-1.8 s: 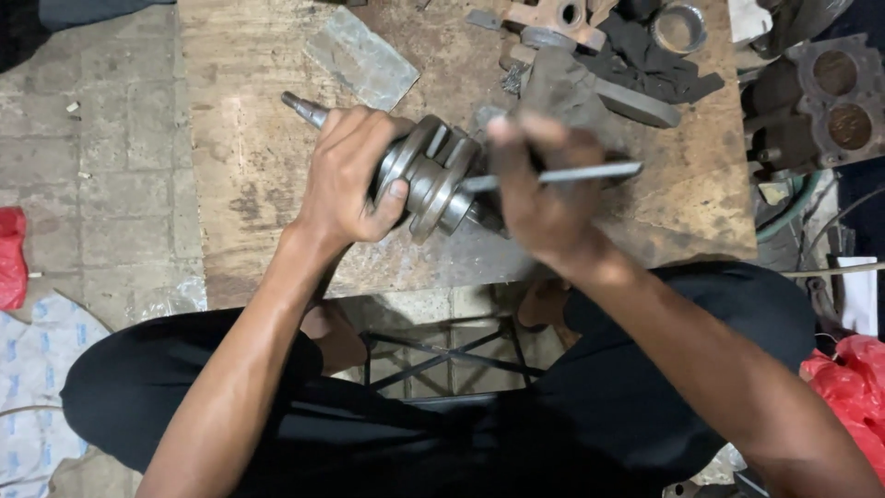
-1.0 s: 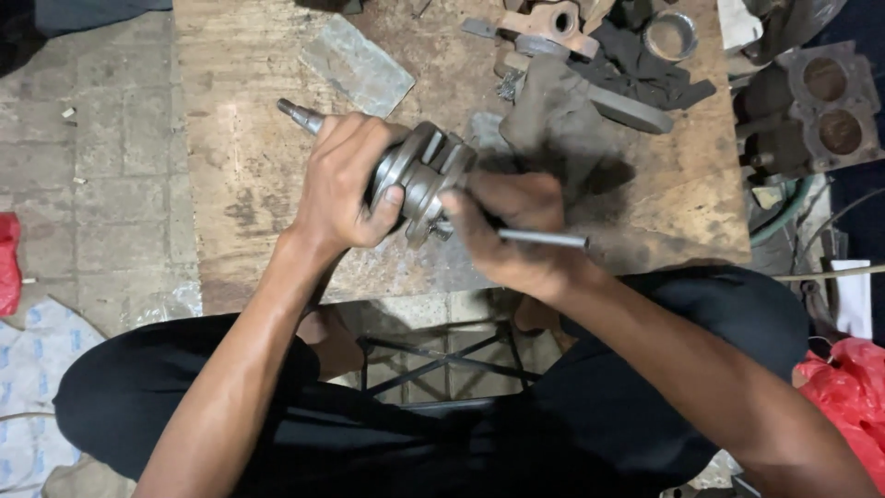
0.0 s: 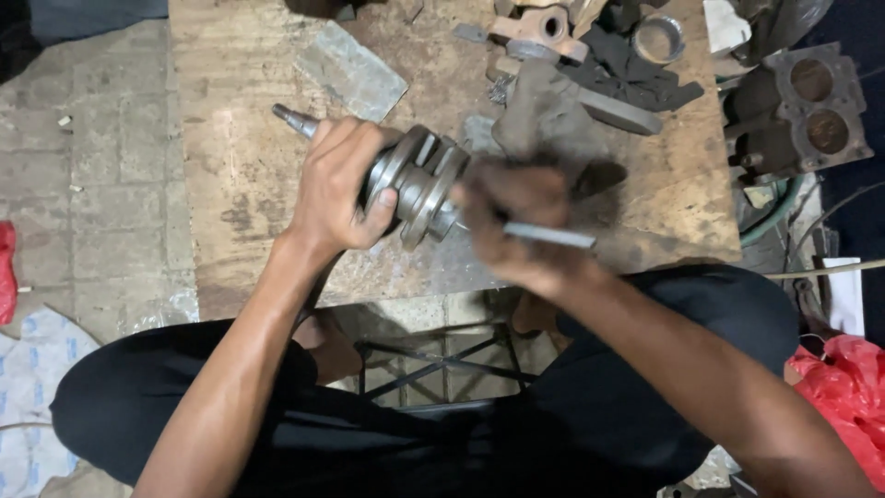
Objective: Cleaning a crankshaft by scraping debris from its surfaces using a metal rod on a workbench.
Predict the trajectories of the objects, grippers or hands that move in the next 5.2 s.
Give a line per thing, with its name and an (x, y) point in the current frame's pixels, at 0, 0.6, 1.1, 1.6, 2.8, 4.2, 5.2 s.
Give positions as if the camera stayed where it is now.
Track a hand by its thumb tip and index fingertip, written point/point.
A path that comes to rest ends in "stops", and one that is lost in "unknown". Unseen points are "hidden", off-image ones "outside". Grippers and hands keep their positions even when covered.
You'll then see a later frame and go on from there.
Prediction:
steel crankshaft: (402, 181) (397, 191) (389, 205) (394, 198) stops
thin metal rod: (520, 230) (535, 179) (532, 186) (532, 195) (509, 235) (514, 220) (499, 208)
left hand: (392, 195)/(397, 151) (383, 220)/(387, 160) (385, 236)/(374, 174) (387, 217)/(390, 167) (388, 213)/(389, 168) (386, 213)/(392, 164) (387, 211)/(393, 162)
right hand: (447, 188)/(470, 226) (508, 104)/(508, 155) (467, 140)/(480, 197) (460, 166)/(470, 188) (455, 174)/(476, 220) (465, 169)/(481, 205) (436, 172)/(460, 218)

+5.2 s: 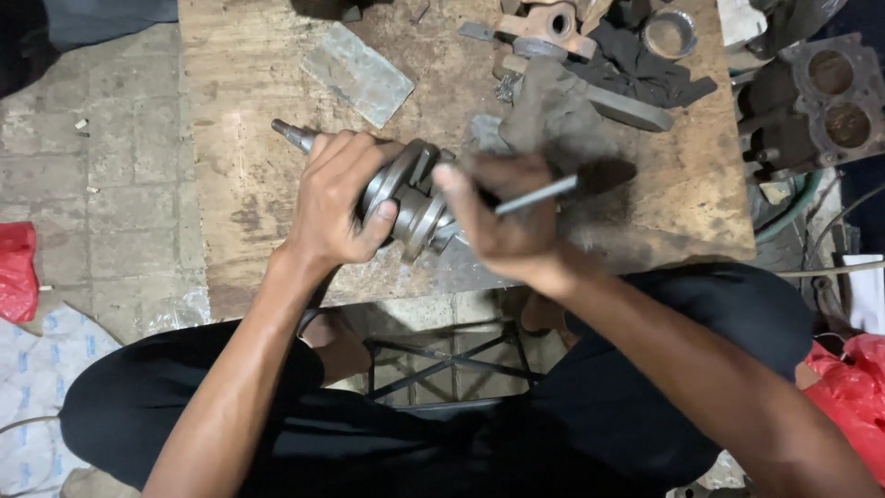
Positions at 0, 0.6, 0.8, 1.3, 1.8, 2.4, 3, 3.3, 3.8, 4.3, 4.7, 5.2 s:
thin metal rod: (506, 208) (516, 174) (526, 145) (510, 173) (508, 177) (528, 172) (534, 177) (522, 207) (540, 174) (528, 184) (525, 206) (542, 158)
left hand: (393, 211)/(400, 161) (393, 206)/(402, 161) (396, 204)/(402, 160) (392, 209)/(400, 160) (392, 209)/(401, 161) (392, 202)/(399, 161) (393, 199)/(401, 159) (395, 196)/(402, 159) (401, 191)/(406, 156) (401, 193)/(403, 159) (405, 192)/(405, 160) (393, 188)/(404, 158)
right hand: (442, 171)/(467, 218) (441, 138)/(463, 193) (466, 105)/(484, 169) (439, 139)/(465, 192) (455, 137)/(473, 187) (444, 135)/(484, 187) (459, 143)/(499, 188) (442, 179)/(487, 211) (462, 136)/(501, 187) (457, 148)/(499, 200) (450, 169)/(463, 205) (491, 112)/(490, 160)

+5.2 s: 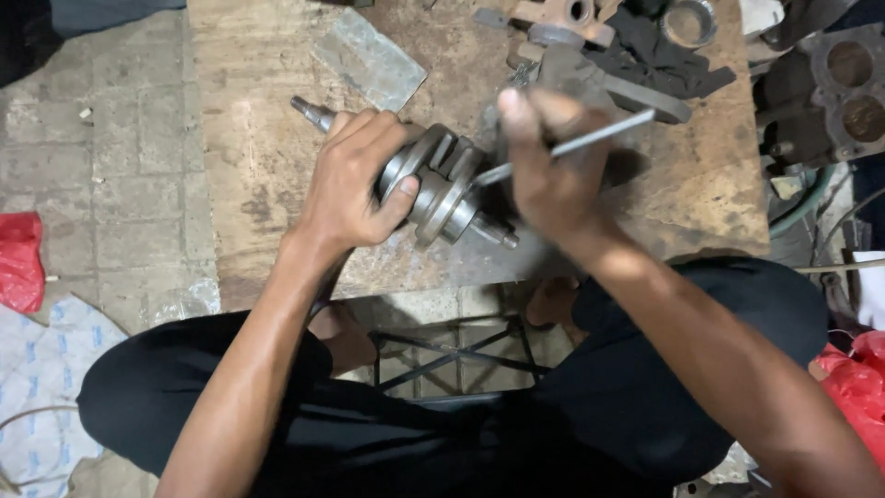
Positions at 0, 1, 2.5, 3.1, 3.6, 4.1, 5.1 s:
thin metal rod: (563, 148) (553, 146) (529, 177) (523, 187) (554, 150) (542, 174) (555, 162)
left hand: (409, 178)/(417, 149) (415, 182)/(419, 149) (415, 182)/(418, 148) (420, 178)/(419, 147) (411, 170)/(421, 142) (422, 171)/(419, 146) (421, 161)/(426, 139)
right hand: (511, 101)/(508, 150) (503, 88)/(504, 162) (468, 131)/(481, 195) (455, 138)/(473, 197) (507, 102)/(497, 155) (476, 115)/(486, 178) (508, 110)/(506, 167)

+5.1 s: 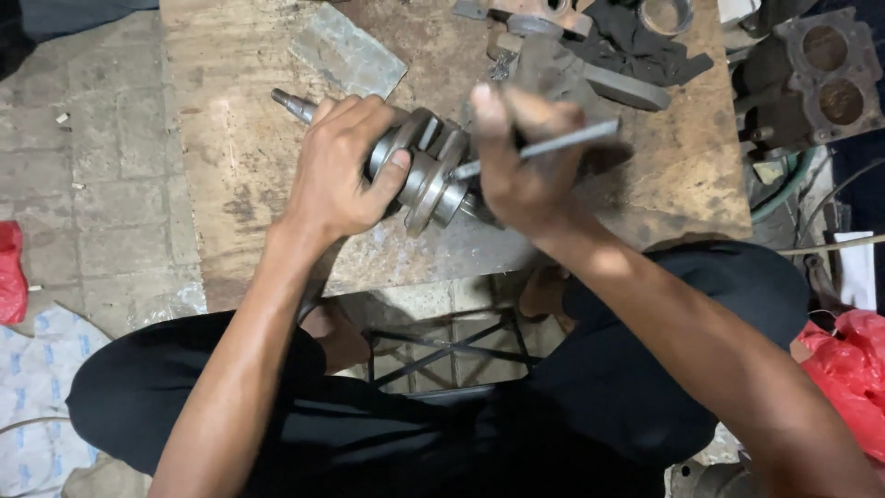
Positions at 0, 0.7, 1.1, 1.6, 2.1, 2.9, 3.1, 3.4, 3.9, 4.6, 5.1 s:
thin metal rod: (535, 149) (530, 158) (503, 190) (521, 157) (536, 156) (501, 176) (540, 126) (534, 136) (501, 215) (520, 141) (531, 125)
left hand: (401, 153)/(408, 131) (396, 159)/(402, 142) (406, 164)/(402, 142) (411, 157)/(403, 140) (398, 155)/(407, 136) (402, 170)/(404, 139) (401, 167)/(402, 138) (401, 167)/(403, 138) (402, 167)/(403, 140) (395, 173)/(399, 144) (403, 168)/(403, 139)
right hand: (486, 98)/(487, 157) (475, 111)/(471, 165) (424, 142)/(455, 195) (448, 115)/(465, 165) (483, 107)/(483, 163) (429, 125)/(454, 186) (482, 69)/(490, 141) (471, 83)/(485, 153) (428, 162)/(460, 203) (449, 97)/(467, 165) (465, 78)/(489, 146)

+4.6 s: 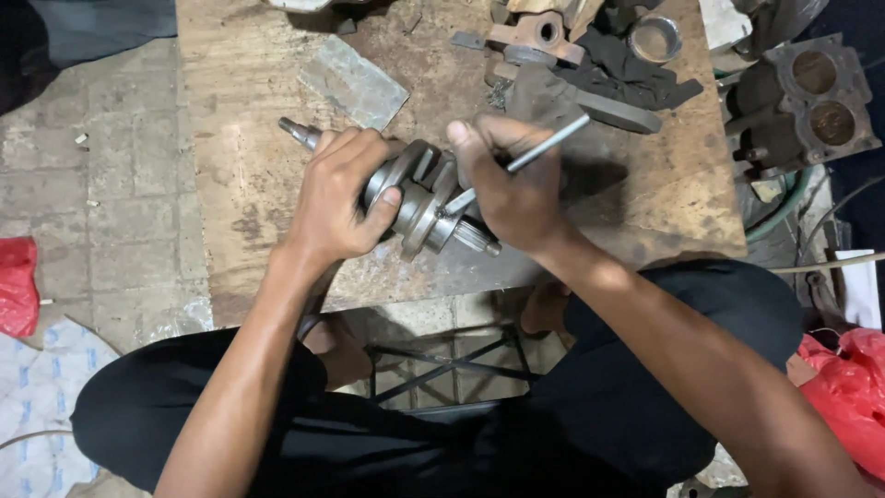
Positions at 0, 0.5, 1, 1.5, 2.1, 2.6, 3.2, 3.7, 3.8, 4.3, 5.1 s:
thin metal rod: (516, 165) (526, 150) (485, 206) (518, 167) (488, 201) (512, 176) (517, 183) (511, 184) (536, 156) (495, 214) (506, 194)
left hand: (397, 194)/(401, 166) (405, 189)/(406, 161) (397, 185)/(411, 155) (395, 186)/(408, 156) (398, 187)/(409, 154) (395, 189)/(410, 153) (403, 193)/(409, 164) (404, 189)/(406, 162) (398, 181)/(410, 149) (412, 186)/(408, 159) (410, 187)/(406, 162)
right hand: (448, 124)/(465, 187) (464, 106)/(486, 169) (421, 175)/(444, 215) (456, 131)/(468, 180) (421, 175)/(448, 219) (451, 142)/(461, 191) (436, 140)/(470, 201) (434, 141)/(468, 199) (477, 109)/(491, 164) (430, 168)/(459, 213) (433, 162)/(458, 208)

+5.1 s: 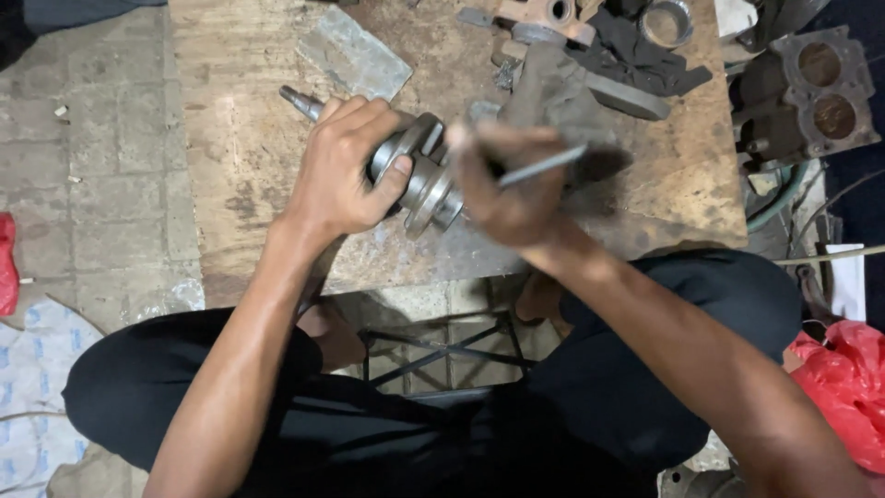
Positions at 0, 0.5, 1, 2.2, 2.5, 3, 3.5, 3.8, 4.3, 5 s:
thin metal rod: (514, 176) (543, 136) (507, 176) (535, 175) (538, 167) (502, 181) (535, 149) (530, 153) (507, 185) (501, 188)
left hand: (415, 166)/(410, 141) (404, 159)/(415, 131) (403, 165)/(412, 135) (402, 162)/(412, 131) (403, 163)/(412, 133) (400, 169)/(412, 137) (399, 167)/(412, 133) (398, 164)/(410, 132) (397, 172)/(408, 138) (399, 172)/(414, 136)
right hand: (440, 141)/(464, 189) (487, 90)/(489, 144) (451, 142)/(459, 193) (470, 119)/(485, 168) (480, 115)/(487, 166) (433, 153)/(449, 199) (470, 111)/(490, 161) (469, 112)/(490, 165) (436, 150)/(461, 200) (432, 157)/(450, 202)

